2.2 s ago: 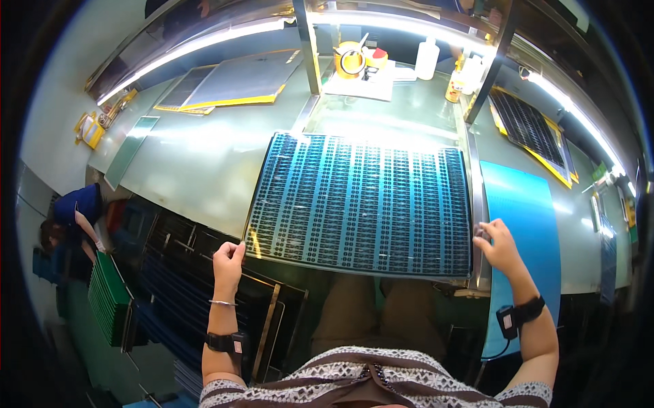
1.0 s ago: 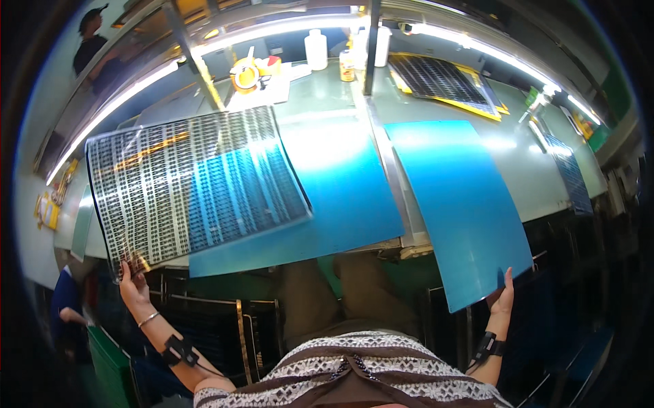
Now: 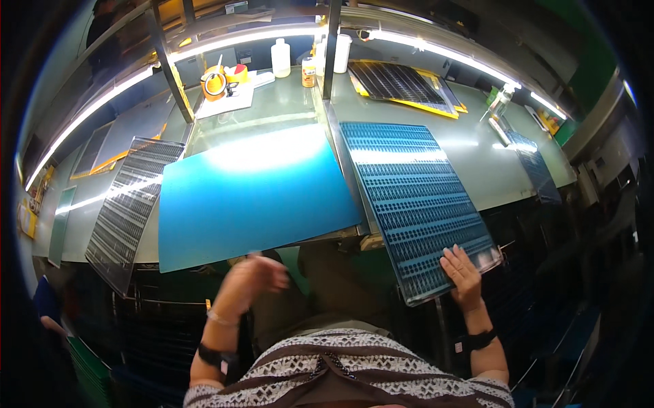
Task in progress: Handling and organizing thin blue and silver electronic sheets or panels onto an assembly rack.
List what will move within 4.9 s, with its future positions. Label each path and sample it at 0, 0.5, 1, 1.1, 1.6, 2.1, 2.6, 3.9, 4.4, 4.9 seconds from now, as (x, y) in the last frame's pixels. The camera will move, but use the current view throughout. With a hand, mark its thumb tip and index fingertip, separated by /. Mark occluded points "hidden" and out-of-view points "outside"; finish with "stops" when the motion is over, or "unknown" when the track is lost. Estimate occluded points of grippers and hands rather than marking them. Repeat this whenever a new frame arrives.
blue panel: (419, 204) (419, 186) (414, 177) (414, 179) (421, 168) stops
transparent film with black circuit pattern: (421, 206) (422, 188) (439, 158) (440, 127) (352, 202) (270, 191) (251, 205) (235, 194) (255, 198) (251, 199)
left hand: (255, 259)/(278, 271) (391, 229)/(414, 250) (412, 239)/(411, 250) (416, 246)/(414, 253) (237, 213)/(273, 208) (164, 228)/(173, 233) (157, 265)/(156, 263) (171, 269)/(162, 262) (172, 270)/(177, 255) (176, 225)/(172, 212)
right hand: (452, 271)/(445, 258) (409, 288)/(421, 268) (505, 182)/(499, 180) (524, 168)/(521, 164) (476, 231)/(470, 231) (378, 214)/(373, 206) (358, 219)/(364, 220) (366, 212)/(371, 213) (324, 147)/(324, 137) (317, 133)/(314, 123)

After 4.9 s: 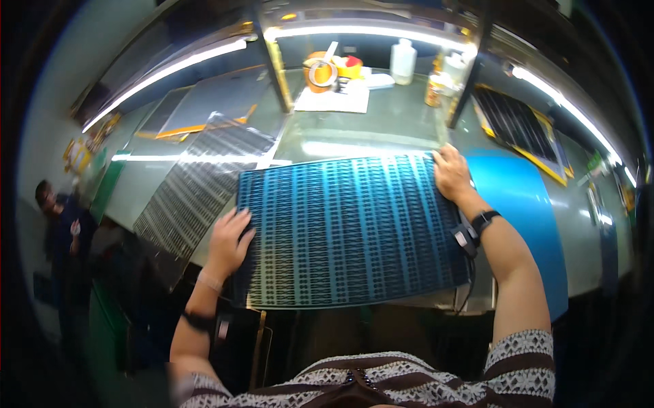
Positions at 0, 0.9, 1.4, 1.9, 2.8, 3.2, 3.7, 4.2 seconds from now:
transparent film with black circuit pattern: (196, 189) (196, 189) (196, 189) (196, 189) (191, 201) (168, 215) (205, 251) (372, 266)
blue panel: (349, 231) (360, 256) (363, 255) (366, 249) (375, 219) (369, 246) stops
transparent film with black circuit pattern: (349, 228) (358, 254) (361, 257) (361, 258) hidden hidden hidden hidden
left hand: (252, 233)/(249, 217) (261, 212)/(254, 192) (254, 207)/(250, 192) (251, 327)/(262, 308) (172, 266)/(186, 263) (151, 279)/(156, 270) (164, 329)/(169, 323) (223, 302)/(225, 297)
right hand: (437, 167)/(435, 155) (457, 188)/(456, 177) (475, 314)/(485, 286) (440, 308)/(436, 292) (433, 163)/(432, 155) (385, 205)/(380, 187) (322, 252)/(332, 251) (464, 324)/(464, 321)

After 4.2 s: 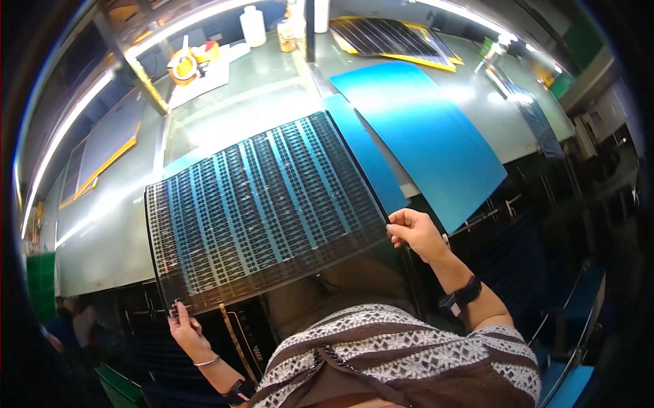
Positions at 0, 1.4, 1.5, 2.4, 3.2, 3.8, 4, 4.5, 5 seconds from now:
transparent film with black circuit pattern: (264, 204) (263, 204) (254, 204) (264, 199) (272, 192) (274, 189) (269, 188) (262, 209) (311, 94)
blue panel: (291, 189) (291, 189) (291, 189) (291, 189) (275, 195) (276, 192) (273, 190) (271, 205) (314, 95)
left hand: (178, 305)/(178, 301) (189, 290)/(186, 289) (189, 295)/(186, 293) (181, 285)/(187, 296) (186, 199)/(173, 185) (184, 170)/(170, 162) (178, 173)/(161, 168) (180, 280)/(182, 280) (102, 200)/(120, 212)
right hand: (390, 225)/(389, 222) (409, 202)/(416, 209) (405, 201)/(413, 209) (386, 207)/(382, 181) (344, 112)/(344, 103) (355, 139)/(358, 116) (384, 214)/(388, 183) (393, 207)/(380, 205) (511, 189)/(494, 158)

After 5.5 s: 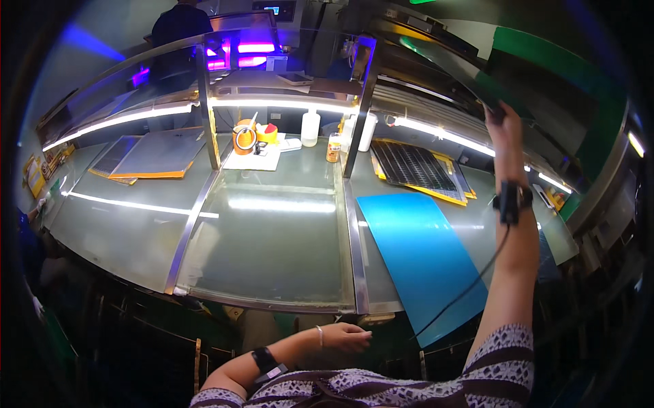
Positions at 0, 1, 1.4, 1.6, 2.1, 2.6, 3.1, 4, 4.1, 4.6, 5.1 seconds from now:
blue panel: (424, 260) (406, 293) (292, 248) (131, 323) hidden (120, 398) (117, 387) (119, 380) (120, 380) (130, 378) (125, 377)
left hand: (368, 333)/(368, 339) (390, 329)/(389, 325) (263, 333)/(265, 317) (124, 376)/(121, 364) unknown
right hand: (502, 101)/(502, 96) (464, 300)/(456, 307) (409, 250)/(400, 243) (298, 251)/(291, 234) (313, 253)/(308, 245) (321, 269)/(318, 258) stops

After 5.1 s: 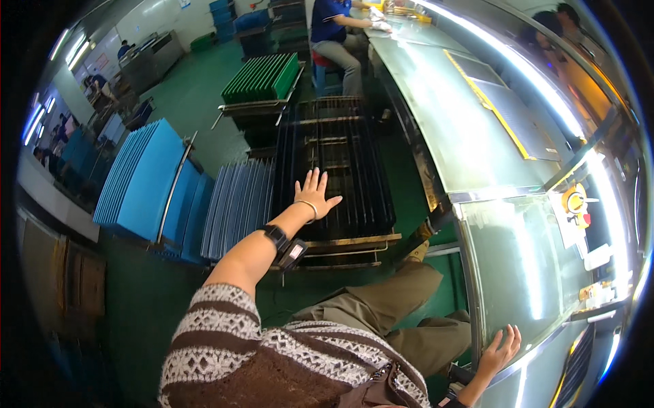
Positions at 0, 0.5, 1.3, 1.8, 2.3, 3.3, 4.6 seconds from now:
silver panel: hidden hidden (258, 219) (257, 221) (254, 216) (256, 208) (195, 149)
left hand: (340, 197)/(325, 173) (189, 165)/(183, 164) (261, 233)/(253, 231) (256, 237)/(249, 237) (262, 239)/(256, 241) (248, 213)/(245, 217) (105, 150)/(114, 148)
right hand: (501, 336)/(509, 329) (508, 333)/(514, 325) (514, 329)/(517, 330) (519, 336)/(525, 332) (527, 338)/(533, 332) (528, 348)/(534, 340) (398, 289)/(394, 273)

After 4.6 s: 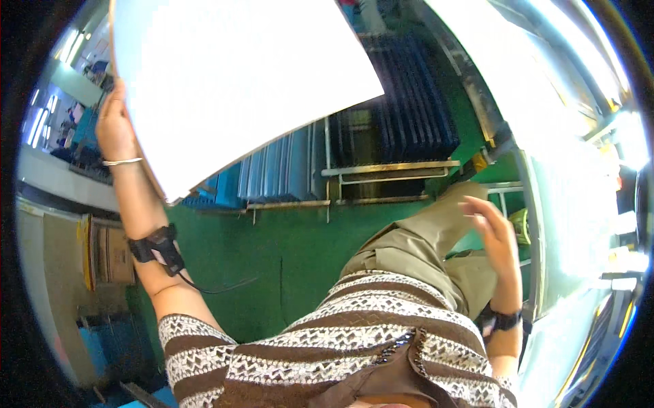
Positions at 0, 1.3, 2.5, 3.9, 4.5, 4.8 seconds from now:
silver panel: (230, 71) (552, 200) (568, 240) (579, 251) (575, 229) (575, 229)
left hand: (119, 85)/(129, 83) (486, 171)/(491, 177) (479, 145)/(493, 174) (505, 153)/(498, 164) (452, 236)/(449, 233) (440, 228)/(439, 228)
right hand: (475, 218)/(468, 200) (515, 269)/(510, 257) (513, 263)/(502, 245) (530, 296)/(521, 282) (507, 256)/(507, 247) (589, 155)/(583, 150)

